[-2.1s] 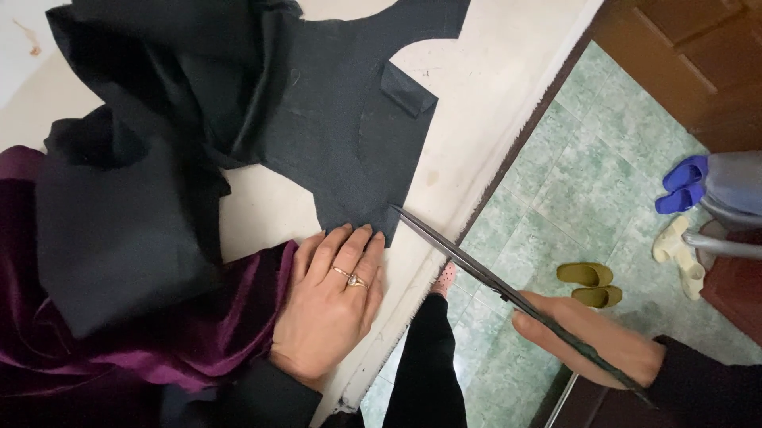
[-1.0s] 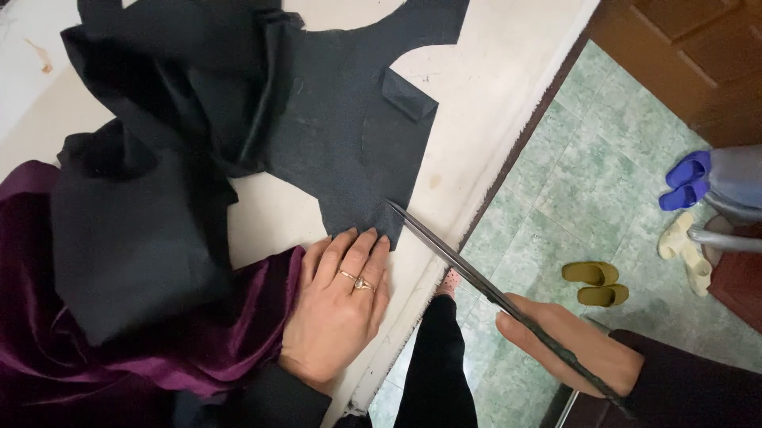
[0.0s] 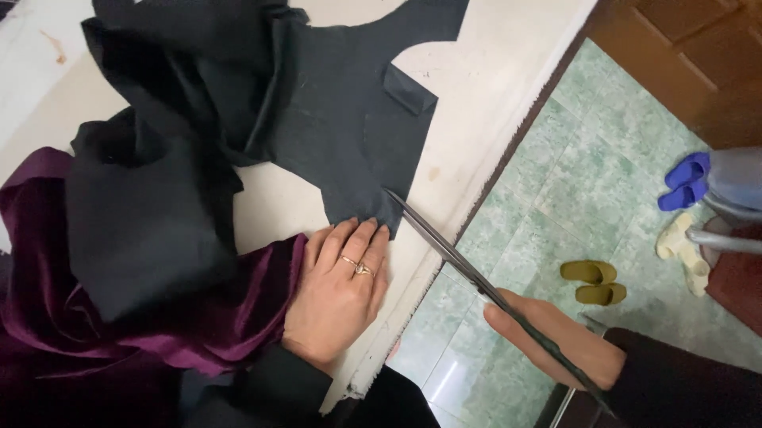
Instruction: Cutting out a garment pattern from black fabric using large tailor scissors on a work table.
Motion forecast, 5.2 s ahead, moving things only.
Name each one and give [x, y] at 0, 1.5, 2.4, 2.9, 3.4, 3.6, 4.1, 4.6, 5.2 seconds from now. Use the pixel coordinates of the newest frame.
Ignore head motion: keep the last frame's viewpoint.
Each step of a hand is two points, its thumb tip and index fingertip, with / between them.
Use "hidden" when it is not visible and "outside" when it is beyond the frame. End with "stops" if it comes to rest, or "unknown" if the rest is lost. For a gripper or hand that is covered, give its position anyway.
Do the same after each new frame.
large tailor scissors with green handles: [486, 288] [457, 282] [440, 287] [429, 283] [424, 282] [421, 279] [416, 273] [413, 267] [502, 259]
left hand: [385, 259]/[388, 228] [386, 254]/[386, 223] [380, 256]/[380, 238] [377, 257]/[377, 245] stops
right hand: [482, 308]/[508, 334] [444, 300]/[471, 328] [427, 297]/[445, 330] [419, 294]/[433, 330] [413, 293]/[436, 330] [409, 290]/[431, 328] [405, 285]/[438, 325] [411, 268]/[425, 326] [507, 263]/[510, 314]

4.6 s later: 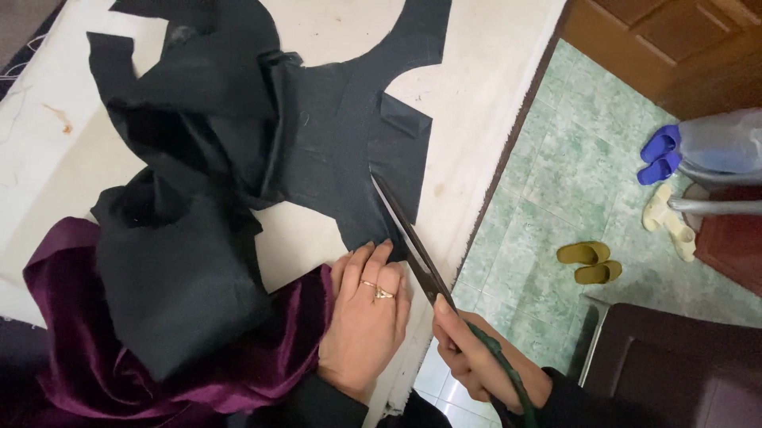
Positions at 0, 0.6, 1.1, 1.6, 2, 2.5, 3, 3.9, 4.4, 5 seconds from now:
large tailor scissors with green handles: [436, 287] [516, 266] [595, 128] [579, 36] [532, 107] [520, 150] [512, 166] [486, 151] [475, 143] [470, 127]
small folded black fabric scrap: [398, 149] [398, 149] [403, 126] outside outside outside stops
left hand: [401, 281]/[400, 269] [407, 282]/[403, 274] [439, 151]/[419, 132] outside outside [398, 5]/[403, 8] [390, 10]/[391, 12] [425, 16]/[394, 12] [436, 21]/[394, 15] [435, 21]/[395, 18]
right hand: [434, 288]/[456, 342] [522, 270]/[531, 317] [600, 135]/[639, 165] [587, 37]/[593, 85] [536, 111]/[537, 159] [520, 151]/[525, 206] [518, 166]/[499, 219] [492, 145]/[477, 202] [476, 141]/[465, 196] [453, 129]/[471, 179]

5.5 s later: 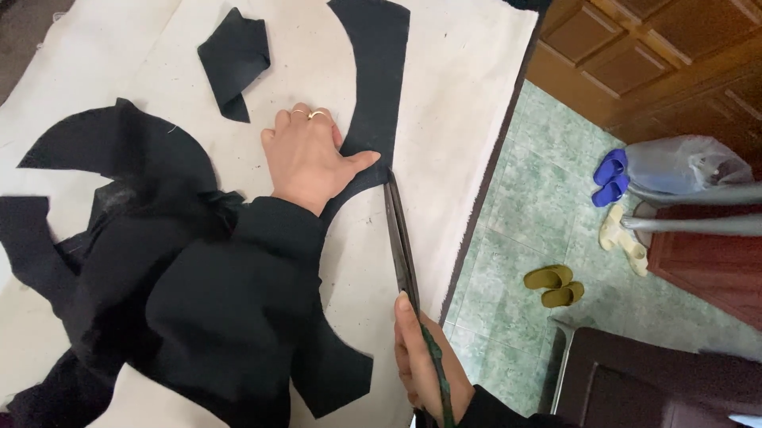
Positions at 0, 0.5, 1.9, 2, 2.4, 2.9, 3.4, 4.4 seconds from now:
large tailor scissors with green handles: [408, 288] [408, 289] [404, 276] [404, 276] [404, 270] [501, 250] [528, 169] [499, 141]
left hand: [377, 154]/[335, 153] [375, 155]/[335, 153] [375, 156]/[334, 156] [375, 156]/[335, 155] [376, 155]/[335, 157] [323, 154]/[310, 141] [413, 237]/[385, 204] [422, 192]/[386, 164]
right hand: [390, 292]/[408, 349] [394, 291]/[410, 348] [387, 278]/[397, 335] [387, 278]/[398, 335] [387, 273]/[398, 332] [513, 258]/[506, 296] [544, 173]/[557, 199] [543, 137]/[506, 147]

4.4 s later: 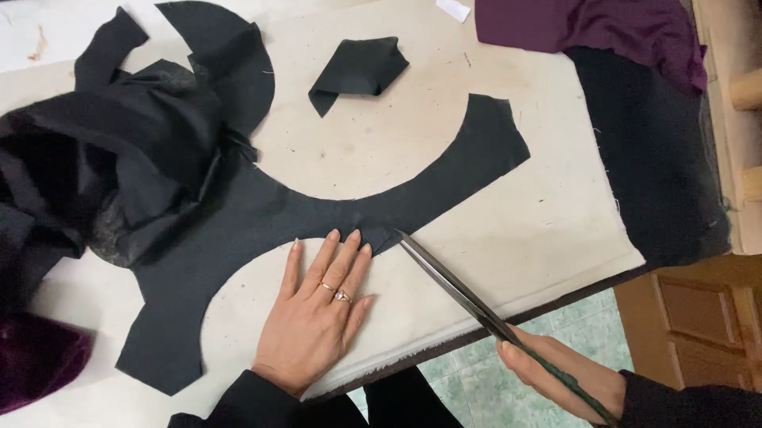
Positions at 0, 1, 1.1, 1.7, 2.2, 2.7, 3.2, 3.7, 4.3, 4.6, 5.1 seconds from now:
left hand: [376, 298]/[370, 247] [374, 295]/[368, 244] [373, 296]/[368, 244] [315, 261]/[344, 248] [333, 239]/[364, 244] [334, 243]/[364, 246] [349, 275]/[366, 242] [364, 280]/[362, 249] stops
right hand: [532, 366]/[497, 337] [518, 354]/[494, 312] [516, 350]/[488, 336] [527, 360]/[503, 337] [548, 348]/[510, 333] [556, 343]/[514, 335] [527, 360]/[498, 333] [496, 336]/[477, 345] [492, 332]/[463, 329] [492, 333]/[481, 343] [491, 330]/[462, 322]

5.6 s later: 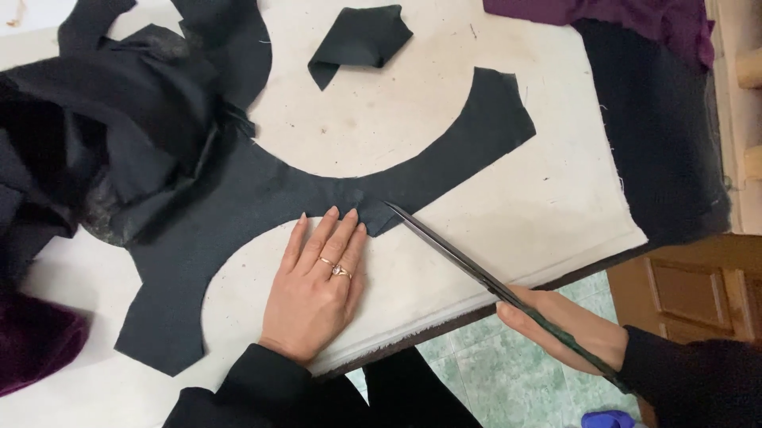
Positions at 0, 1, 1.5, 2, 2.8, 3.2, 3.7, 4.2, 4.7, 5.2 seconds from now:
large tailor scissors with green handles: [498, 289] [491, 268] [483, 253] [479, 242] [466, 217] [466, 208] [459, 197] [447, 190] [442, 175] [422, 162]
left hand: [362, 263]/[365, 227] [362, 264]/[363, 227] [363, 264]/[362, 227] [363, 264]/[362, 226] [360, 262]/[359, 227] [358, 263]/[357, 226] stops
right hand: [497, 306]/[497, 327] [494, 290]/[517, 309] [486, 274]/[507, 292] [483, 261]/[501, 277] [471, 236]/[504, 243] [474, 228]/[505, 230] [469, 218]/[500, 215] [461, 211]/[484, 204] [459, 196]/[485, 191] [434, 177]/[466, 176]

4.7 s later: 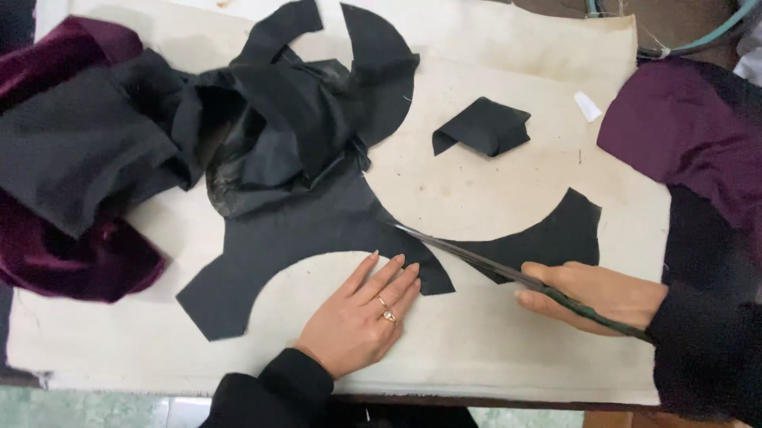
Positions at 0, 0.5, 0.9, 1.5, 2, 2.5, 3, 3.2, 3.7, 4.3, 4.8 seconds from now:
large tailor scissors with green handles: [510, 273] [498, 255] [496, 247] [477, 230] [470, 221] [458, 214] [445, 206] [445, 205] [429, 199] [415, 192] [413, 189]
left hand: [406, 319]/[422, 285] [408, 323]/[421, 286] [407, 326]/[419, 285] [404, 325]/[416, 288] [402, 327]/[412, 287] [399, 328]/[410, 290] [398, 330]/[409, 292] [397, 331]/[409, 292] [397, 331]/[406, 292] [395, 330]/[405, 293] [394, 331]/[396, 291]
right hand: [520, 300]/[542, 304] [505, 275]/[532, 285] [502, 268]/[527, 277] [489, 251]/[501, 260] [483, 241]/[510, 241] [470, 235]/[496, 234] [456, 228]/[488, 222] [455, 226]/[485, 220] [441, 218]/[473, 207] [429, 212]/[458, 200] [426, 209]/[458, 201]

